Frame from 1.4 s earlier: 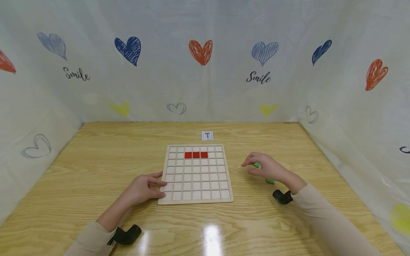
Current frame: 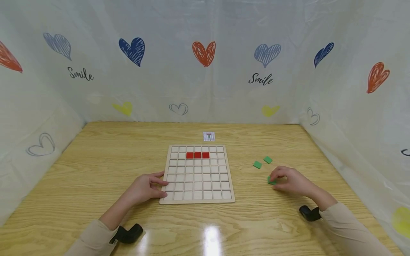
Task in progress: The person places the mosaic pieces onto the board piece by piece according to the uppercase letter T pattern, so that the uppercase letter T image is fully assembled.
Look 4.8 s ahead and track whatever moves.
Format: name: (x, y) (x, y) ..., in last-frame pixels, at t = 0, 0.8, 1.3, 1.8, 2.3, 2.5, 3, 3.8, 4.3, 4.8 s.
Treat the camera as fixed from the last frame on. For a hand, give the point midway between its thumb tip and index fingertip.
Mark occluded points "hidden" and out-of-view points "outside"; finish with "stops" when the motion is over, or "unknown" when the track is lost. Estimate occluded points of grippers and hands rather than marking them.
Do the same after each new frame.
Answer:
green square mosaic tile: (272, 181) (267, 179) (258, 175) (248, 171) (241, 168) (237, 167) (227, 164) (209, 160) (200, 160) (197, 162)
right hand: (271, 188) (268, 184) (259, 179) (248, 174) (241, 171) (237, 170) (227, 167) (208, 163) (197, 162) (195, 164)

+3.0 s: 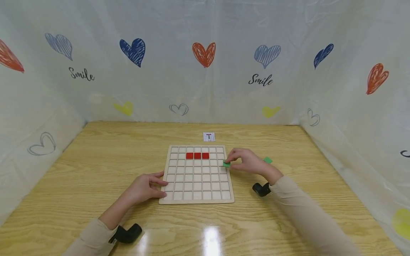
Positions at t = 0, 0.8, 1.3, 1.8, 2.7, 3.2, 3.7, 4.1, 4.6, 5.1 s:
green square mosaic tile: (227, 164) (208, 160) (200, 160) (197, 162) stops
right hand: (226, 167) (207, 163) (197, 162) (195, 164) (200, 165) (209, 170) (220, 173) (228, 175) (238, 173) (250, 171)

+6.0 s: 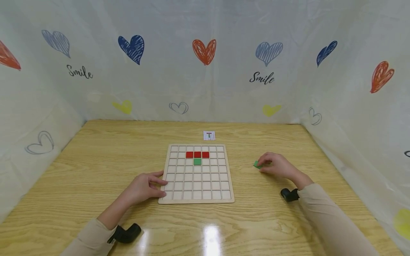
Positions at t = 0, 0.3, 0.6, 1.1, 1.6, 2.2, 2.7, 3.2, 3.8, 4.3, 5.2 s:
green square mosaic tile: (258, 164) (257, 165) (255, 167) (248, 166) (239, 165) (228, 165) (219, 165) (210, 165) (201, 167) (197, 169) (197, 169)
right hand: (257, 170) (256, 169) (254, 169) (246, 168) (238, 167) (226, 168) (217, 167) (206, 168) (197, 170) (194, 171) (197, 170)

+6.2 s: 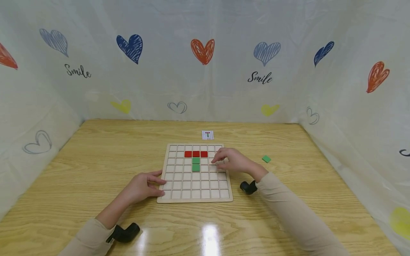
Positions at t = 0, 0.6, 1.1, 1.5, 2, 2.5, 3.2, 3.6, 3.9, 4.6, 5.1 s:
green square mosaic tile: (267, 159) (267, 159) (267, 159) (267, 159) (267, 159) (267, 159) (263, 160) (256, 164) (247, 167) (231, 167) (220, 167)
right hand: (213, 167) (229, 164) (246, 163) (254, 163) (260, 162) (264, 163) (262, 162) (255, 166) (246, 169) (229, 169) (218, 169)

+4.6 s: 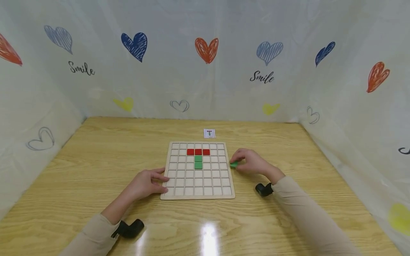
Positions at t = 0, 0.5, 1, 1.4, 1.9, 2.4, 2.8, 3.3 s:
green square mosaic tile: (234, 165) (223, 165) (212, 166) (205, 168) (200, 172) stops
right hand: (231, 167) (220, 167) (210, 169) (203, 171) (197, 175) (195, 178) (196, 177) (206, 173)

